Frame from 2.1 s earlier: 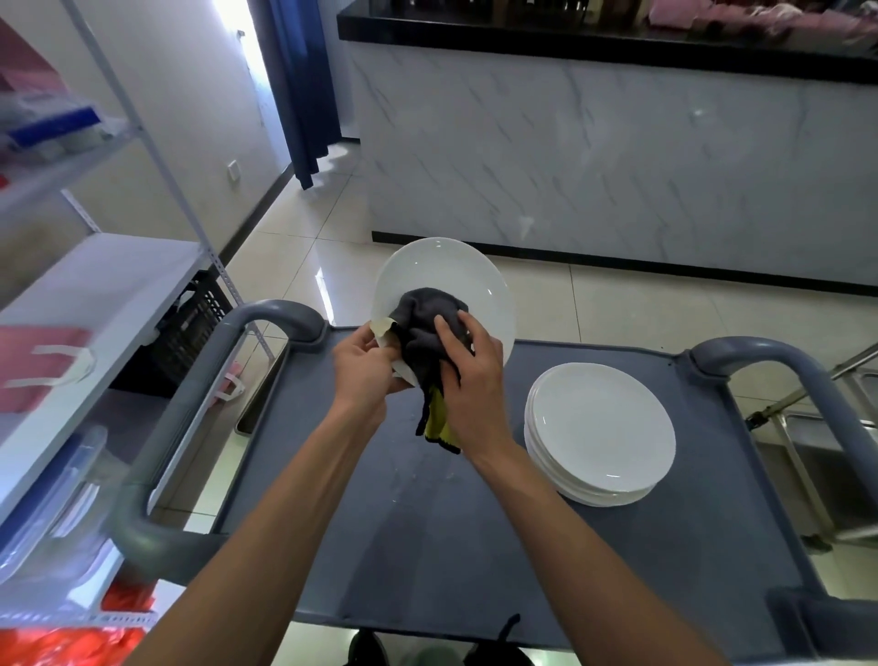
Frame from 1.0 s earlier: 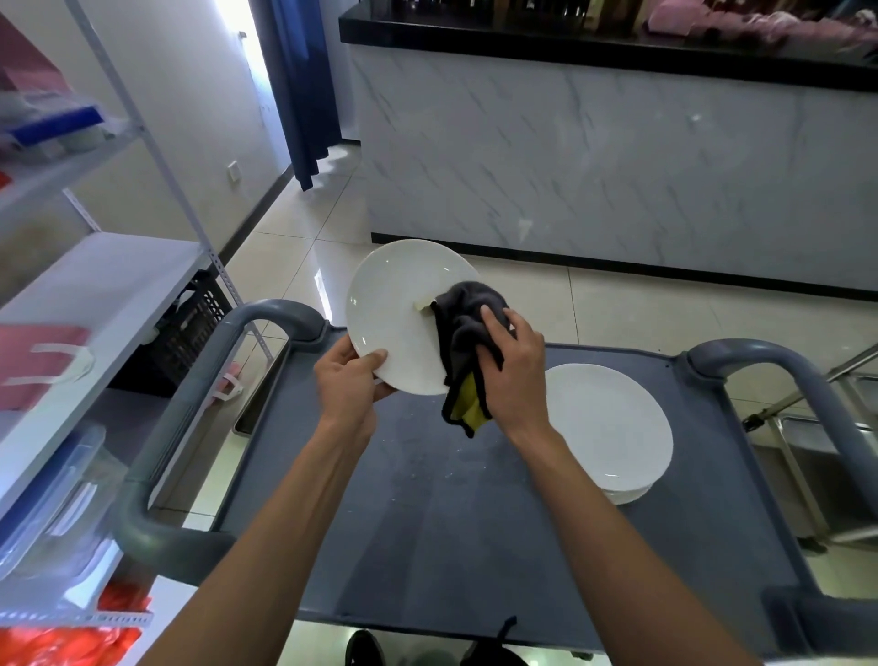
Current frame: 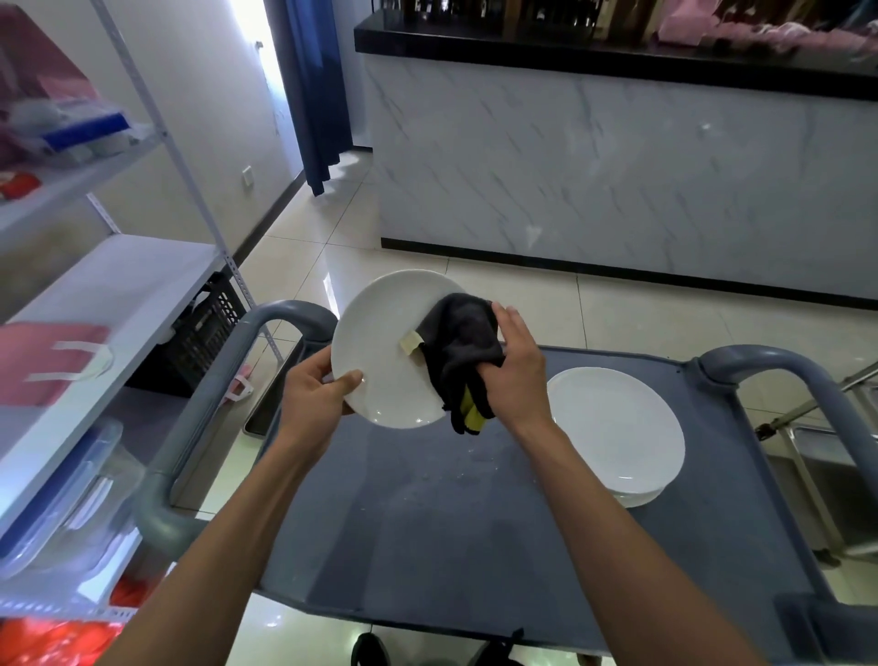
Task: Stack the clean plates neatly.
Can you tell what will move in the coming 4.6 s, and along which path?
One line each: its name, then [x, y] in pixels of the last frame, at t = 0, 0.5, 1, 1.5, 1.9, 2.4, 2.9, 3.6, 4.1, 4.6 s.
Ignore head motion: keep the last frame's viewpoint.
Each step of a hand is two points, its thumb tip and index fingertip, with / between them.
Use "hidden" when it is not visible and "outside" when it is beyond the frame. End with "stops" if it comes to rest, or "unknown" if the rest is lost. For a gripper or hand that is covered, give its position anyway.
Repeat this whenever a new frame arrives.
white round plate: [407, 349] [400, 353] [401, 374] [396, 387] [408, 390] [409, 379] [415, 372] [425, 385] [417, 372] [395, 325]
dark gray and yellow cloth: [460, 353] [454, 364] [455, 377] [447, 408] [465, 430] [440, 403] [413, 384] [422, 351] [432, 336] [462, 352]
left hand: [358, 375]/[359, 345] [347, 373]/[348, 347] [340, 393]/[361, 390] [354, 393]/[382, 416] [348, 394]/[368, 388] [362, 383]/[366, 364] [380, 375]/[385, 357] [392, 377]/[395, 357] [381, 368]/[386, 344] [353, 335]/[355, 313]
right hand: [478, 351]/[493, 305] [473, 366]/[482, 307] [485, 384]/[476, 333] [469, 408]/[460, 368] [501, 426]/[470, 381] [474, 407]/[471, 357] [439, 390]/[443, 342] [433, 342]/[425, 307] [436, 319]/[434, 286] [474, 331]/[481, 301]

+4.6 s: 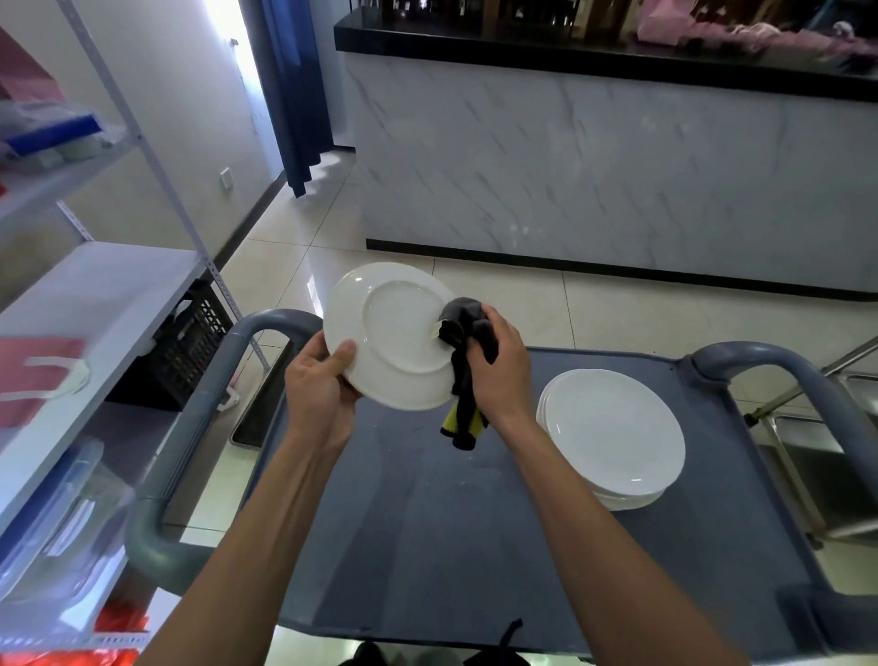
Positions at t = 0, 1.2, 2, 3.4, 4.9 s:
white round plate: [395, 335] [410, 346] [454, 384] [606, 407] [612, 427]
dark gray and yellow cloth: [464, 360] [466, 362] [484, 376] [739, 470] [498, 456]
left hand: [352, 347]/[353, 324] [358, 355]/[361, 334] [439, 369]/[455, 358] [594, 448]/[616, 449] [480, 446]/[486, 421]
right hand: [475, 339]/[481, 307] [482, 354]/[482, 316] [505, 370]/[510, 332] [780, 460]/[797, 426] [515, 456]/[517, 419]

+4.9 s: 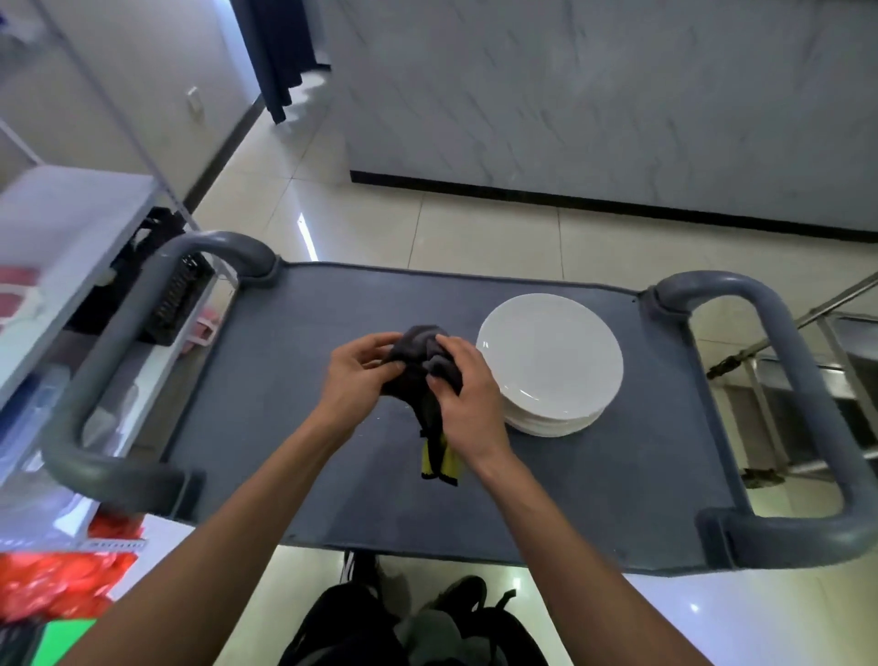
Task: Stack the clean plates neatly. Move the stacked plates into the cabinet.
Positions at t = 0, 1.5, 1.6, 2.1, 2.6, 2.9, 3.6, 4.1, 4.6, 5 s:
dark gray and yellow cloth: [421, 380] [391, 406] stops
left hand: [399, 368]/[404, 344] [438, 310]/[440, 293] [465, 308]/[463, 290] [513, 332]/[513, 309] [528, 337]/[505, 300] [523, 342]/[524, 308] [523, 334]/[518, 317] [523, 335]/[519, 316] [516, 335]/[523, 301] [515, 336]/[529, 307]
right hand: [432, 378]/[437, 342] [475, 341]/[489, 317] [508, 348]/[525, 325] [569, 381]/[606, 380] [551, 372]/[632, 365] [550, 367]/[615, 360] [563, 369]/[592, 357] [566, 368]/[587, 361] [579, 376]/[623, 363] [578, 375]/[607, 355]

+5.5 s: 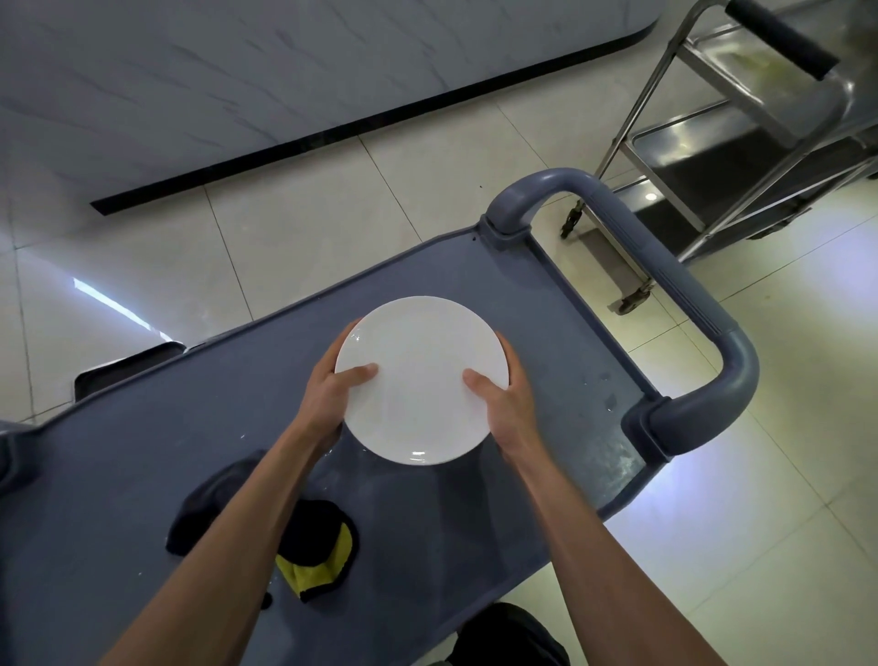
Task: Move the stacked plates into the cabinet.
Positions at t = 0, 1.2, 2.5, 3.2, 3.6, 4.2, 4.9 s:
white round plate: [421, 379] [726, 600] outside outside hidden hidden hidden
stack of white plates: [421, 380] [718, 592] outside outside hidden hidden hidden
left hand: [376, 373]/[376, 326] [663, 524]/[698, 458] outside unknown
right hand: [463, 375]/[480, 335] [802, 646]/[872, 603] outside unknown

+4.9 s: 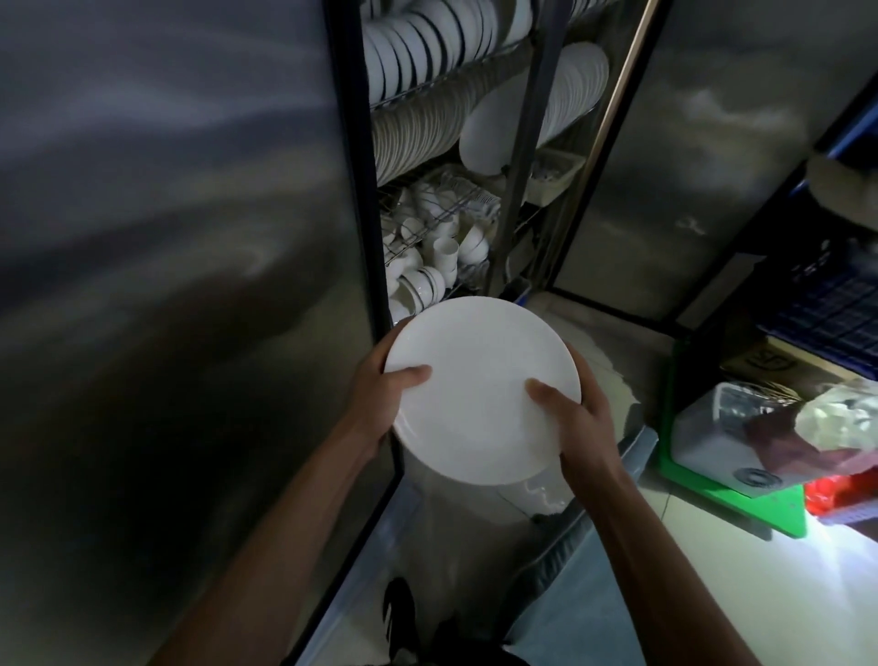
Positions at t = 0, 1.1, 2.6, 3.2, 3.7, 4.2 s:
white round plate: [481, 389] [550, 279] [470, 160] [453, 156] [444, 158] [439, 159]
stack of white plates: [481, 390] [550, 279] [471, 161] [453, 158] [446, 162] [442, 165]
left hand: [429, 371]/[423, 320] [504, 270]/[503, 230] [442, 160]/[429, 146] [424, 159]/[421, 151] [418, 159]/[415, 154] [418, 156]/[411, 155]
right hand: [532, 384]/[547, 338] [591, 274]/[601, 237] [494, 145]/[495, 126] [475, 140]/[474, 122] [465, 143]/[463, 133] [461, 148]/[457, 137]

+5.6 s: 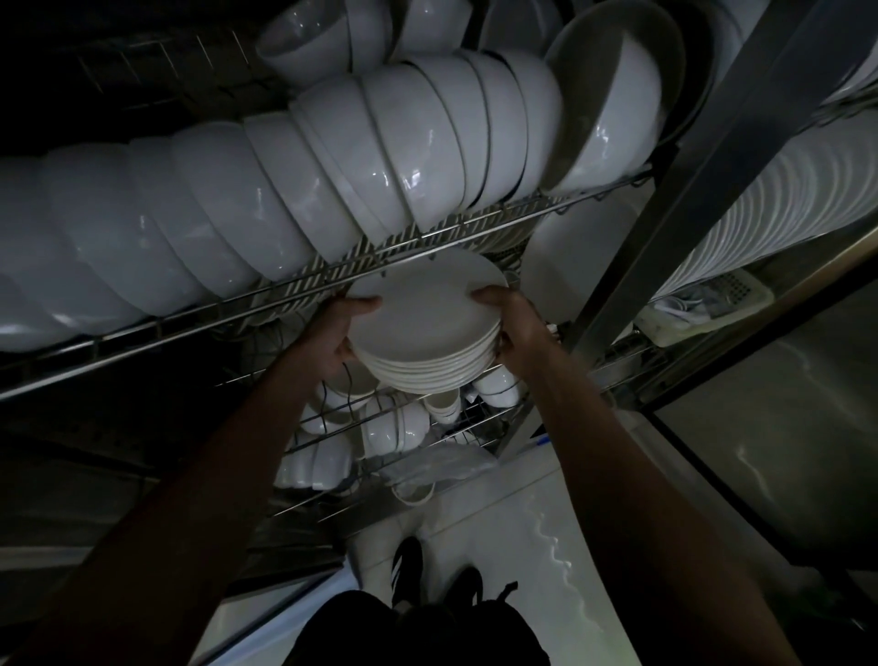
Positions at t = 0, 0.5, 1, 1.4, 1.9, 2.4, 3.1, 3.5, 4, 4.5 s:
white round plate: [425, 303] [425, 302] [425, 303] [419, 304] [421, 304] [401, 308] [375, 321] [368, 320] [367, 321] [357, 329]
stack of white plates: [425, 320] [427, 321] [433, 320] [429, 318] [432, 318] [419, 320] [406, 323] [399, 321] stops
left hand: [385, 301]/[383, 296] [384, 298]/[374, 282] [483, 344]/[449, 315] [482, 358]/[448, 303] [484, 360]/[454, 294] [462, 349]/[430, 292] [427, 352]/[390, 305] [417, 356]/[381, 311] [424, 355]/[385, 311] [411, 369]/[374, 326]
right hand: [467, 295]/[465, 290] [481, 281]/[469, 292] [478, 265]/[460, 282] [482, 277]/[466, 288] [488, 281]/[459, 291] [461, 273]/[455, 287] [444, 267]/[473, 261] [431, 269]/[461, 256] [432, 269]/[460, 253] [427, 277]/[465, 255]

